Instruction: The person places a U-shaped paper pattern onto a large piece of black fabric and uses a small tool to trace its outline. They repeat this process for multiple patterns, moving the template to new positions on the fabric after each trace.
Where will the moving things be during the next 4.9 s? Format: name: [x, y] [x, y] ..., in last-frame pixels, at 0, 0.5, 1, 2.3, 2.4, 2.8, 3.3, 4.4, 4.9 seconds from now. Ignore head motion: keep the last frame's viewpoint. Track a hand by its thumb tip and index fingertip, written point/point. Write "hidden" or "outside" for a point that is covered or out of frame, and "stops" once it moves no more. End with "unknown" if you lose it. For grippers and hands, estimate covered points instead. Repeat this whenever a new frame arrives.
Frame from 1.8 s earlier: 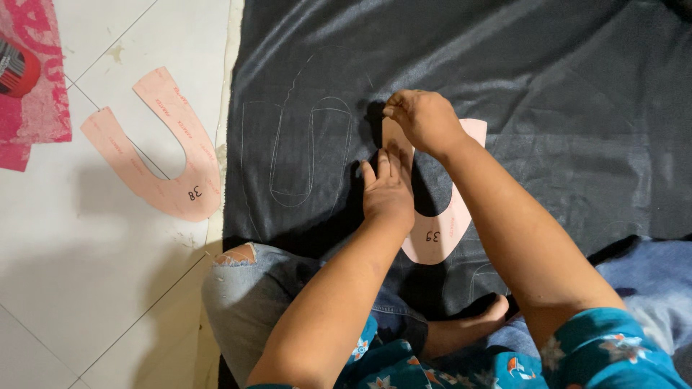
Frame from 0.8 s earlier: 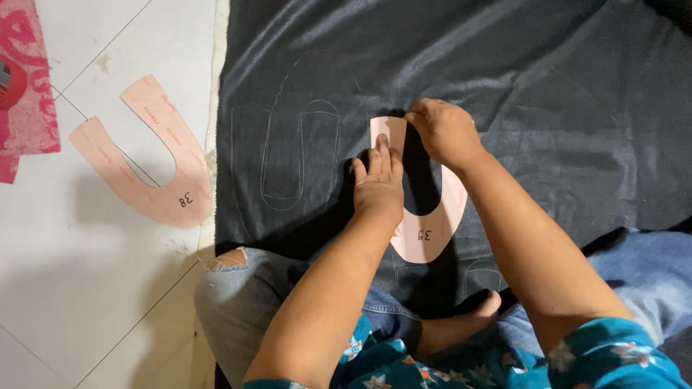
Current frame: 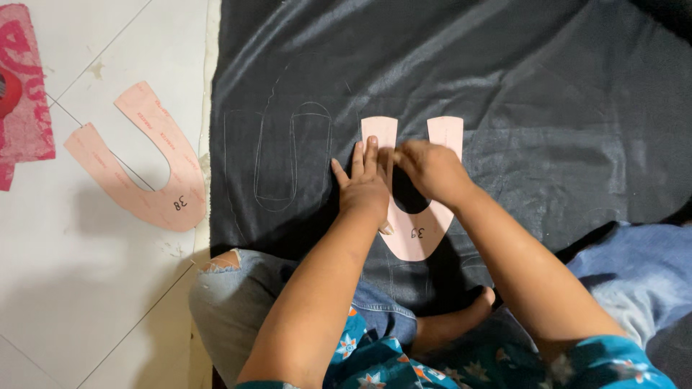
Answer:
small thin metal tracing tool: [397, 155] [402, 134] [406, 201] [432, 210] [432, 208] [438, 188] [405, 207] [438, 144] [440, 180]
right hand: [396, 156]/[400, 154] [401, 135]/[402, 132] [405, 204]/[405, 200] [424, 213]/[425, 206] [425, 211]/[425, 207] [435, 191]/[436, 186] [408, 211]/[406, 208] [435, 147]/[438, 144] [438, 184]/[441, 180]

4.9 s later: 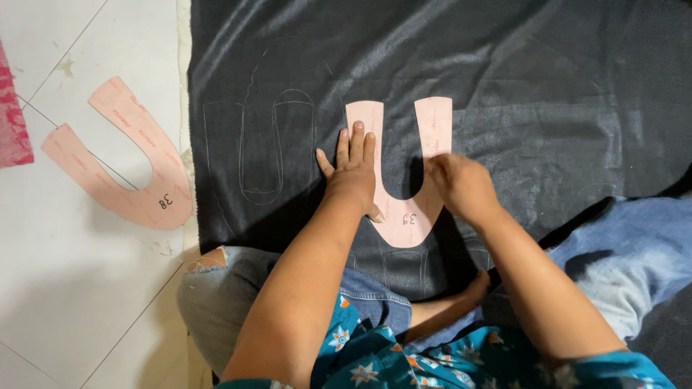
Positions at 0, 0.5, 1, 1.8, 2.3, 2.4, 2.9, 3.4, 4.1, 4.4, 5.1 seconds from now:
small thin metal tracing tool: [431, 163] [427, 105] [431, 96] [448, 96] [456, 95] [452, 98] [456, 98] [456, 104] [457, 123] [461, 101] [458, 96]
left hand: [377, 222]/[368, 133] [377, 223]/[369, 133] [387, 197]/[413, 155] [386, 213]/[425, 150] [384, 212]/[426, 149] [385, 211]/[427, 149] [381, 211]/[427, 146] [382, 208]/[425, 149] [389, 219]/[427, 150] stops
right hand: [429, 167]/[433, 164] [422, 107]/[424, 105] [421, 99]/[423, 97] [438, 95]/[436, 93] [450, 93]/[451, 94] [448, 99]/[448, 98] [455, 97]/[454, 95] [453, 105]/[457, 104] [454, 124]/[457, 122] [459, 98]/[458, 99] [454, 93]/[452, 96]

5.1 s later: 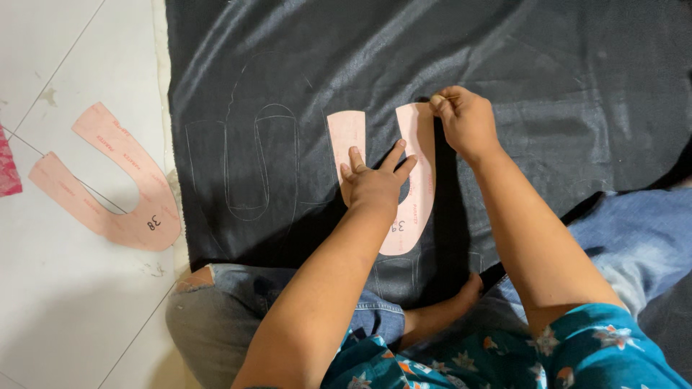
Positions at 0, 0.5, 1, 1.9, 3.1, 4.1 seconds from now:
small thin metal tracing tool: [441, 99] [442, 130] [443, 162] [422, 222] [430, 212] [409, 241]
left hand: [375, 223]/[413, 156] [380, 225]/[413, 156] [360, 202]/[412, 170] [353, 214]/[410, 172] [367, 193]/[387, 155] [364, 223]/[359, 158]
right hand: [437, 97]/[436, 99] [440, 134]/[441, 130] [439, 162]/[439, 157] [428, 230]/[424, 221] [424, 219]/[423, 212] [411, 255]/[408, 247]

